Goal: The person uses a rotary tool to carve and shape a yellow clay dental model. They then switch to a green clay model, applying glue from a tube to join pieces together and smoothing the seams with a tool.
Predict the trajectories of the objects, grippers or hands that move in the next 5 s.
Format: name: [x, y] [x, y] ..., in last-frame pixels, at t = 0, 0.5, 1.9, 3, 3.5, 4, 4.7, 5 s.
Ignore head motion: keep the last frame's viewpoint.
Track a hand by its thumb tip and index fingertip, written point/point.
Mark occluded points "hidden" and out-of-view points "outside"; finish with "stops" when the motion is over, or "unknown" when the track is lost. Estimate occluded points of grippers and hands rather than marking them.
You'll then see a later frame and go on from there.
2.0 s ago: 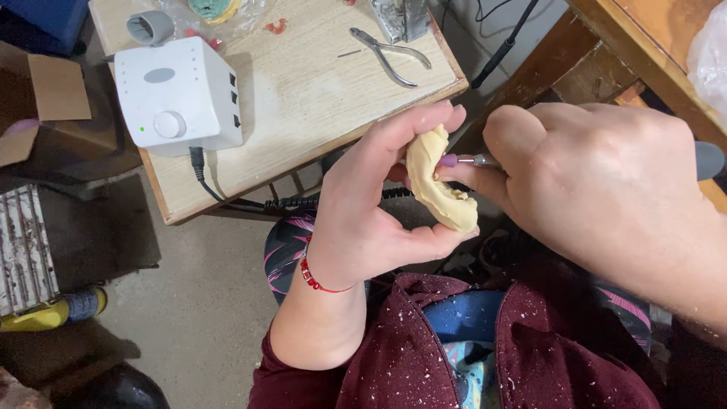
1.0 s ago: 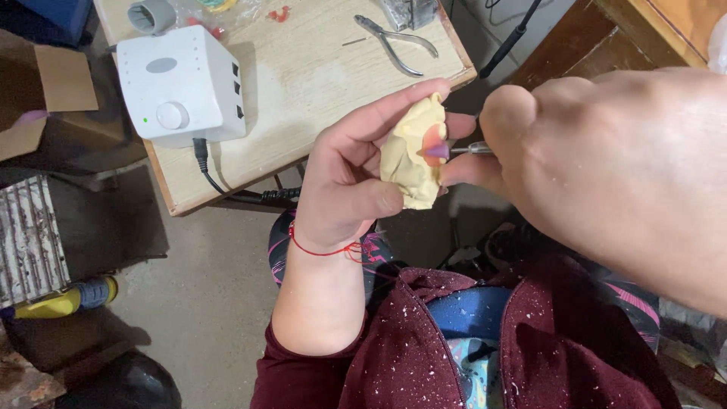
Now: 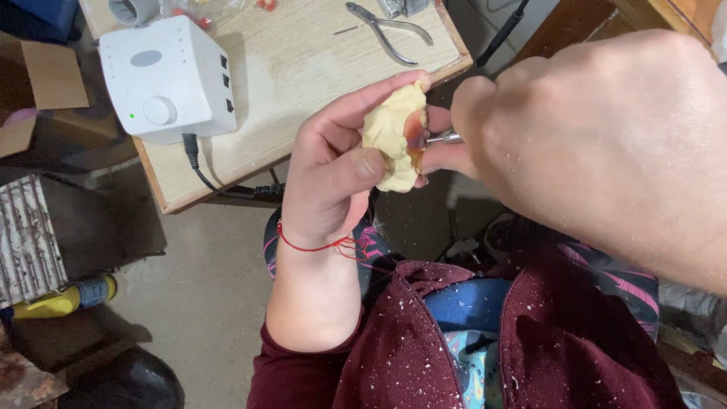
gray rotary tool handpiece: [452, 136] [451, 142] [453, 132] [454, 136] [454, 130] [458, 129] [464, 136] [469, 137]
left hand: [382, 163]/[419, 80] [378, 162]/[418, 79] [371, 153]/[420, 77] [366, 141]/[413, 72] [379, 138]/[410, 70] [380, 136]/[410, 70] [397, 137]/[417, 73] [396, 139]/[420, 73]
right hand: [422, 165]/[541, 143] [424, 168]/[539, 143] [413, 161]/[528, 130] [424, 152]/[537, 135] [429, 157]/[538, 122] [425, 153]/[542, 123] [459, 163]/[550, 128] [458, 171]/[551, 131]

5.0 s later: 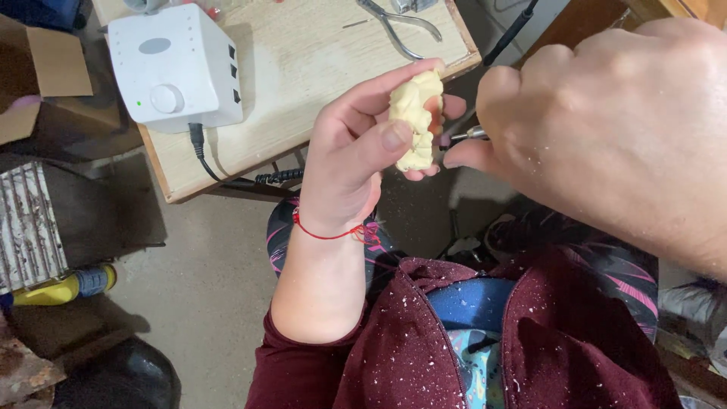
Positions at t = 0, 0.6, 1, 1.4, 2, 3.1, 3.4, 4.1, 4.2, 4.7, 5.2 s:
yellow dental model with pink patch: [416, 118] [244, 89] [267, 90] [295, 80] [439, 50] [513, 115] [561, 147] outside outside outside outside
gray rotary tool handpiece: [477, 133] [416, 82] outside [328, 38] stops
left hand: [408, 130]/[432, 66] [263, 109]/[196, 58] [295, 112]/[208, 70] [321, 107]/[244, 65] [238, 94]/[166, 50] [534, 133]/[522, 69] [595, 171]/[591, 121] outside outside outside outside
right hand: [465, 167]/[561, 128] [385, 70]/[388, 52] [322, 16]/outside [305, 50]/[268, 48] [433, 85]/outside [559, 130]/[543, 80] [634, 150]/[639, 118] outside outside outside outside

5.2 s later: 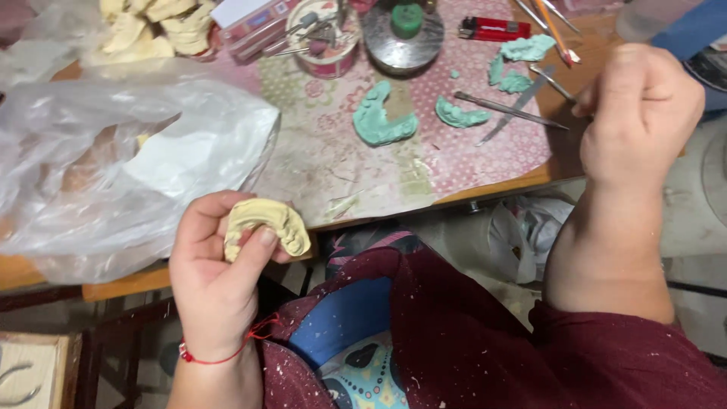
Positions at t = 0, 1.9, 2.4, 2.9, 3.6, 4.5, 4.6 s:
yellow dental model with pink patch: [266, 228] [206, 146] [209, 167] stops
La gotita glue box: hidden hidden hidden outside [386, 82] [282, 81] [282, 81]
yellow and black glue tube: hidden hidden hidden hidden [441, 96] [460, 153] [463, 158]
left hand: [270, 231]/[247, 205] [264, 180]/[227, 140] [310, 163]/[289, 127] [359, 80]/outside [360, 114]/[361, 65] [461, 151]/[457, 133] [461, 155]/[453, 138]

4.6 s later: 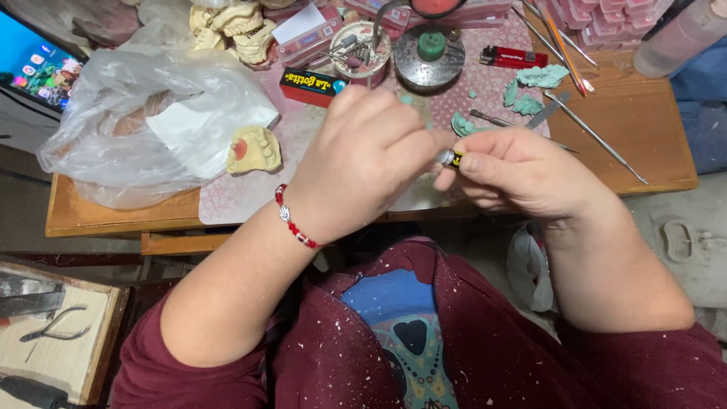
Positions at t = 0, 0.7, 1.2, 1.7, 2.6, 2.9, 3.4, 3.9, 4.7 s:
metal pliers: [55, 327] [55, 327] [55, 327] [55, 327] [55, 327] [55, 327] [45, 316] [44, 333] [118, 354]
yellow and black glue tube: [457, 160] [461, 219] [439, 181] [451, 178] outside outside outside outside [79, 375]
left hand: [450, 154]/[445, 140] [461, 232]/[414, 226] [390, 155]/[355, 190] [340, 153]/[318, 146] [6, 340]/[26, 311] outside outside outside [83, 386]/[81, 389]
right hand: [459, 161]/[441, 187] [455, 236]/[447, 254] [433, 192]/[437, 172] [447, 184]/[438, 161] [212, 278]/[194, 270] [81, 312]/[70, 295] [97, 308]/[93, 302] [97, 323]/[94, 319] [201, 336]/[144, 349]

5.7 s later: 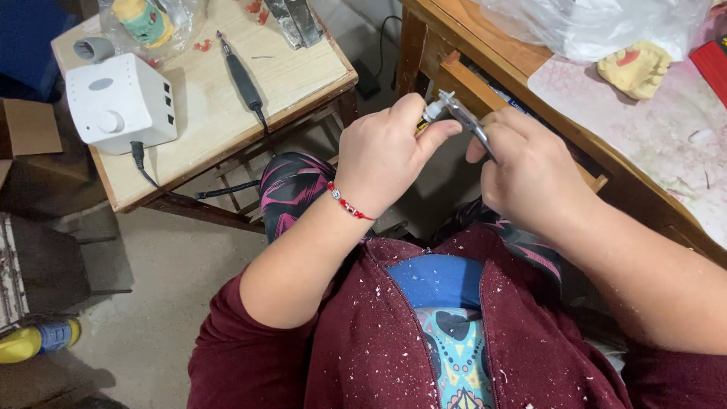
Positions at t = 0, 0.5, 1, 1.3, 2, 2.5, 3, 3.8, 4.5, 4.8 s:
metal pliers: [471, 123] [419, 122] [449, 134] [441, 138] [434, 131] [445, 148] [417, 111] [416, 112] [418, 257] [323, 50]
yellow and black glue tube: [427, 117] [413, 130] [398, 145] [414, 124] [403, 120] [411, 154] [391, 92] [395, 93] [402, 282] [268, 170]
left hand: [454, 125]/[414, 126] [386, 85]/[398, 112] [388, 104]/[404, 159] [413, 136]/[401, 140] [413, 128]/[394, 137] [437, 170]/[409, 173] [396, 98]/[379, 108] [391, 103]/[382, 111] [409, 315]/[393, 289] [260, 147]/[292, 152]
right hand: [501, 153]/[475, 159] [456, 159]/[437, 153] [501, 148]/[477, 148] [487, 188]/[430, 149] [472, 157]/[453, 158] [478, 156]/[471, 150] [449, 160]/[425, 138] [450, 153]/[430, 150] [425, 219]/[409, 204] [359, 84]/[350, 70]

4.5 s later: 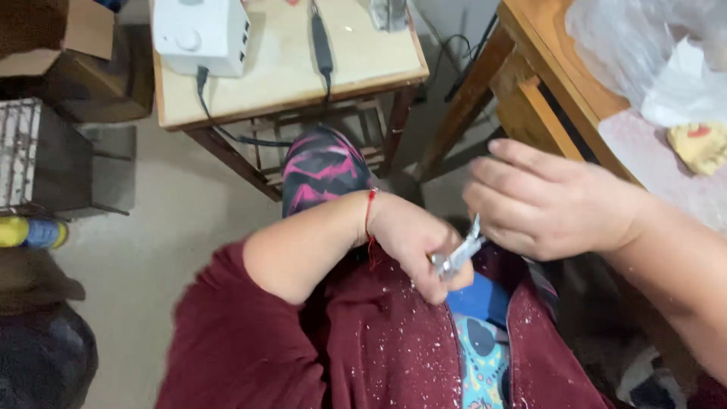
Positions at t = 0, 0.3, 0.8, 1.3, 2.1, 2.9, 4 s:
metal pliers: [469, 244] [419, 38] [372, 34] [373, 53] stops
yellow and black glue tube: [441, 266] [343, 125] [326, 68] [625, 254] outside outside outside
left hand: [442, 296]/[428, 270] [348, 100]/[368, 117] [326, 66]/[344, 79] [636, 252]/[641, 242] outside outside outside
right hand: [484, 213]/[471, 195] [439, 78]/[433, 64] [372, 64]/[385, 46] [635, 265]/[577, 274] outside outside outside

